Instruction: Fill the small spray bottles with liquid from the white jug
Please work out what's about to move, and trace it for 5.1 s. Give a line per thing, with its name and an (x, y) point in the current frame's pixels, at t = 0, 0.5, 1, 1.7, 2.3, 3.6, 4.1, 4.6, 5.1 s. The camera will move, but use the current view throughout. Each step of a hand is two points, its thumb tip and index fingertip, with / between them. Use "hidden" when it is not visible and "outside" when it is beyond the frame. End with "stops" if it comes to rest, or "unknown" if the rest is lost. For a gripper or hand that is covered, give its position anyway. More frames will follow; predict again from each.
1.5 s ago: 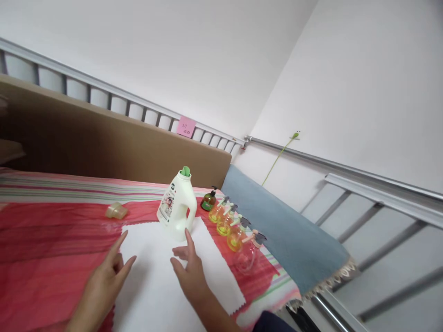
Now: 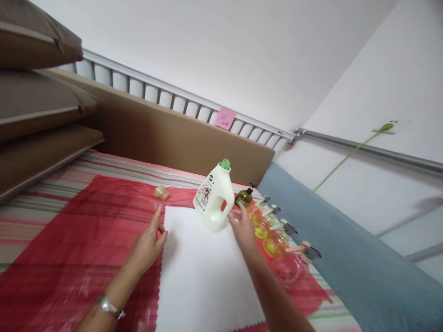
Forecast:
pink translucent spray bottle: (289, 267) (289, 267) (289, 267) (289, 267) (289, 267) (296, 271) (295, 264) (307, 275) outside
grey and peach trigger spray head: (310, 252) (310, 252) (310, 252) (310, 252) (310, 252) (313, 254) (311, 252) (345, 264) (342, 316)
white jug with green spout: (215, 196) (214, 196) (219, 248) (225, 251) (234, 252) (307, 302) outside stops
left hand: (165, 231)/(159, 206) (166, 234)/(170, 219) (168, 240)/(172, 225) (178, 294)/(171, 267) (202, 257)/(196, 246) (194, 266)/(175, 245) (150, 307)/(127, 276) outside outside/(321, 295)
right hand: (228, 214)/(236, 201) (220, 193)/(219, 195) (211, 264)/(214, 258) (195, 266)/(195, 253) outside/(243, 322) (302, 273)/(304, 263) (289, 266)/(302, 253) (307, 268)/(317, 259) outside/(295, 286)

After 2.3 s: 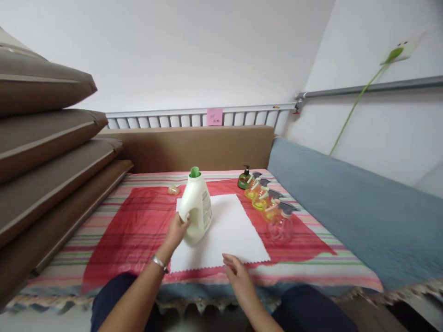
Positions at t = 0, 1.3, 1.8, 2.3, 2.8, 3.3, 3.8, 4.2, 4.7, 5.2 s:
pink translucent spray bottle: (280, 228) (285, 229) (284, 224) (293, 230) (241, 262) (224, 255) (228, 260) (227, 259) (223, 255) (223, 259)
grey and peach trigger spray head: (286, 208) (288, 210) (287, 209) (314, 212) (244, 226) (203, 218) (209, 224) (211, 220) (210, 214) (207, 220)
white jug with green spout: (195, 207) (205, 212) stops
left hand: (190, 220)/(188, 215) (183, 223)/(175, 215) (158, 240)/(149, 230) (167, 261)/(166, 249) (247, 239)/(244, 221) (218, 230)/(220, 222) (222, 228)/(225, 223) (220, 232)/(212, 214) (217, 230)/(218, 219) (218, 233)/(213, 224)
right hand: (226, 267)/(223, 257) (282, 227)/(293, 222) (272, 224)/(290, 214) (284, 222)/(303, 216) (237, 265)/(245, 226) (241, 244)/(218, 241) (241, 248)/(225, 244) (243, 249)/(226, 244) (239, 248)/(223, 247) (239, 249)/(222, 249)

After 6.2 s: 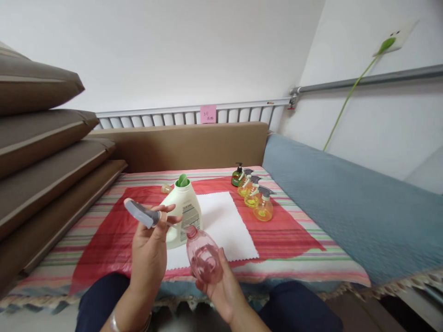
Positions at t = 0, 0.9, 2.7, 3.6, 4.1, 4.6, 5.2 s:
pink translucent spray bottle: (204, 255) (209, 257) (267, 214) (266, 201) (266, 195) (265, 191) (253, 184)
grey and peach trigger spray head: (143, 214) (115, 212) (170, 189) (182, 187) (184, 186) stops
white jug with green spout: (181, 212) (181, 212) (193, 210) (197, 213) stops
left hand: (163, 216)/(163, 208) (122, 208)/(131, 204) (183, 191)/(183, 194) (192, 192)/(189, 195) stops
right hand: (219, 247)/(206, 247) (222, 249)/(210, 252) (281, 207)/(267, 207) unknown

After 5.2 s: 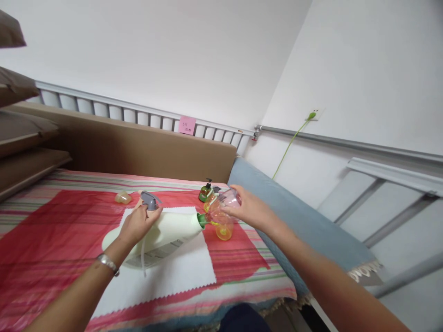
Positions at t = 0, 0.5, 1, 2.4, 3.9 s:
pink translucent spray bottle: (224, 207) (206, 204) (208, 203) (184, 280) (140, 284)
grey and peach trigger spray head: (150, 200) (146, 202) (143, 203) (86, 219) (77, 241)
white jug with green spout: (159, 238) (155, 239) (154, 238) (138, 228) (138, 228)
left hand: (161, 208)/(154, 215) (158, 209)/(151, 215) (153, 209)/(149, 215) (99, 213)/(111, 214) (100, 240)/(120, 232)
right hand: (223, 208)/(227, 187) (204, 220)/(197, 191) (204, 215)/(204, 186) (199, 267)/(197, 261) (164, 266)/(154, 263)

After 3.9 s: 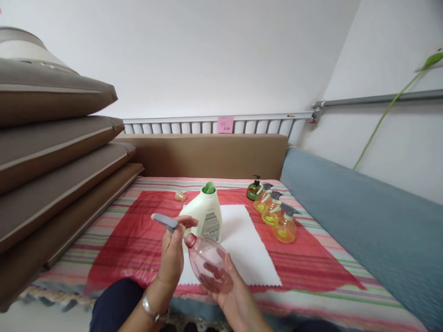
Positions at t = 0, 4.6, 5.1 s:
pink translucent spray bottle: (209, 264) (168, 193) (168, 193)
grey and peach trigger spray head: (167, 222) hidden (157, 182)
right hand: (227, 252)/(217, 250) (270, 246)/(266, 245) (280, 220)/(289, 216)

